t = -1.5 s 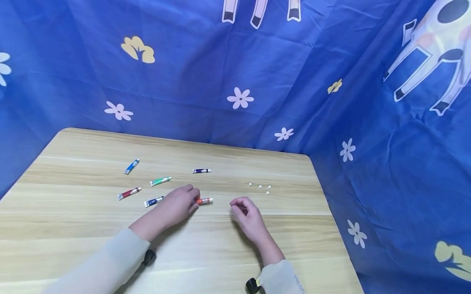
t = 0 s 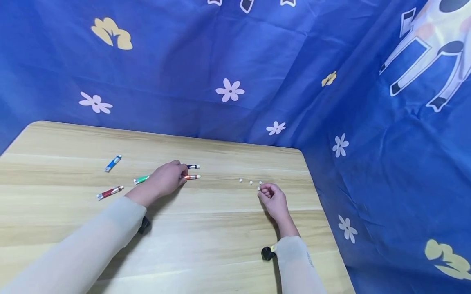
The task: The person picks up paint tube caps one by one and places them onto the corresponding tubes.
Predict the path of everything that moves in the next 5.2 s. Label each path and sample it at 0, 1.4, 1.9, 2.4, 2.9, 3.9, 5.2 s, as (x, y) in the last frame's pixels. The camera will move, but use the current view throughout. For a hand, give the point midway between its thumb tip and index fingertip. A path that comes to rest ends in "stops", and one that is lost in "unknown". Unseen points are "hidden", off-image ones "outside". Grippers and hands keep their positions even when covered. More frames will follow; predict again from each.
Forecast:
small white cap: (258, 189) (259, 189) (261, 188) (262, 188) (265, 188) (272, 191) (266, 192)
left hand: (173, 179) (137, 185) (123, 201) (122, 207) (122, 210) (117, 211) (119, 211)
right hand: (247, 191) (246, 190) (248, 189) (249, 189) (252, 187) (259, 190) (251, 191)

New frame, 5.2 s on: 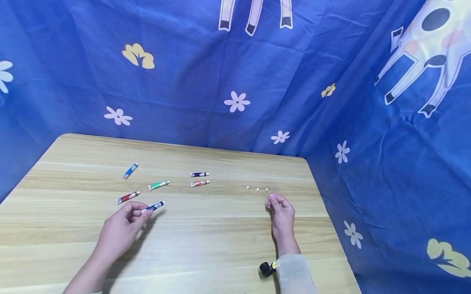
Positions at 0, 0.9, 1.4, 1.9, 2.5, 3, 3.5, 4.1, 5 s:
dark blue paint tube: (153, 207) (166, 210) (176, 213) (184, 217) (190, 222) (191, 221) (194, 221) (198, 222) (199, 223)
small white cap: (272, 195) (261, 198) (252, 202) (245, 206) (236, 208) (227, 211) (217, 215) (211, 218) (209, 221)
left hand: (136, 212) (148, 213) (156, 216) (165, 219) (171, 223) (172, 222) (175, 222) (179, 224) (179, 226)
right hand: (258, 196) (248, 200) (239, 204) (232, 207) (223, 210) (214, 212) (204, 216) (198, 220) (196, 223)

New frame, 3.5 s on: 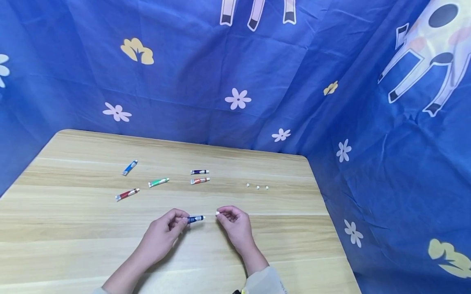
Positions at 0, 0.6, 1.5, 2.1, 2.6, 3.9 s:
dark blue paint tube: (194, 219) (198, 220) (199, 222) stops
small white cap: (217, 213) (212, 217) (209, 219) (210, 220) stops
left hand: (175, 221) (178, 222) stops
right hand: (204, 215) (198, 219) (196, 221) (197, 221) (199, 226) (195, 226)

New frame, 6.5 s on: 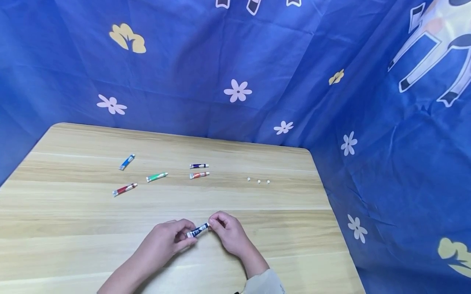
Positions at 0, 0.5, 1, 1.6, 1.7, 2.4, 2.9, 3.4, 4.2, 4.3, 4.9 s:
dark blue paint tube: (198, 231) (196, 227) (197, 225) (196, 216) (196, 214) (199, 205) (198, 201) (200, 193) (200, 188) stops
small white cap: (208, 225) (207, 224) (207, 224) (206, 215) (205, 213) (207, 205) (207, 200) (209, 193) (207, 186) stops
left hand: (184, 237) (182, 231) (182, 229) (179, 222) (179, 220) (181, 209) (180, 204) (182, 197) (182, 191) (181, 191) (166, 191)
right hand: (195, 225) (194, 226) (193, 226) (197, 224) (198, 222) (221, 203) (242, 191) (255, 187) (259, 183) stops

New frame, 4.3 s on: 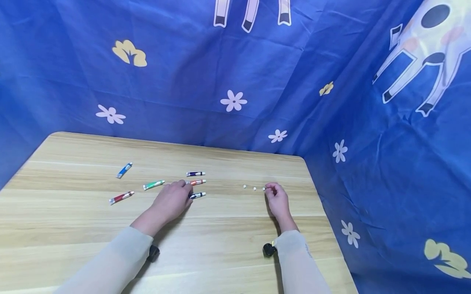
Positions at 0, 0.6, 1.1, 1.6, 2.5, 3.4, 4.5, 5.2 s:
red paint tube: (121, 197) (121, 197) (123, 196) (124, 196) (123, 197) (124, 200) (127, 200) (130, 204)
small white cap: (263, 189) (264, 188) (265, 188) (265, 188) (265, 188) (265, 188) (271, 188) (278, 186)
left hand: (178, 198) (163, 197) (120, 184) (101, 188) (105, 197) (104, 204) (107, 204) (111, 206)
right hand: (254, 189) (253, 188) (252, 187) (252, 189) (253, 188) (254, 188) (258, 187) (265, 187)

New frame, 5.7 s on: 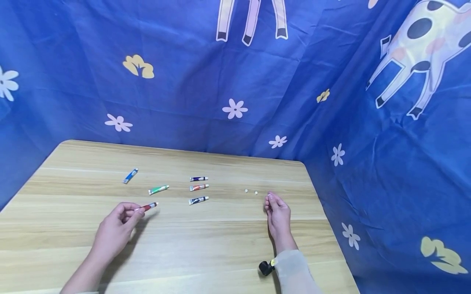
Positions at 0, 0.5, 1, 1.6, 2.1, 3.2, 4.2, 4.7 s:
red paint tube: (146, 207) (161, 212) (174, 217) (186, 223) (194, 225) (196, 228) stops
small white cap: (269, 194) (255, 200) (240, 204) (224, 211) (211, 220) (207, 226) (211, 231) (208, 228)
left hand: (128, 211) (143, 216) (157, 220) (169, 225) (177, 227) (179, 231) stops
right hand: (256, 195) (242, 201) (229, 205) (211, 214) (198, 223) (193, 228) (199, 233) (196, 224)

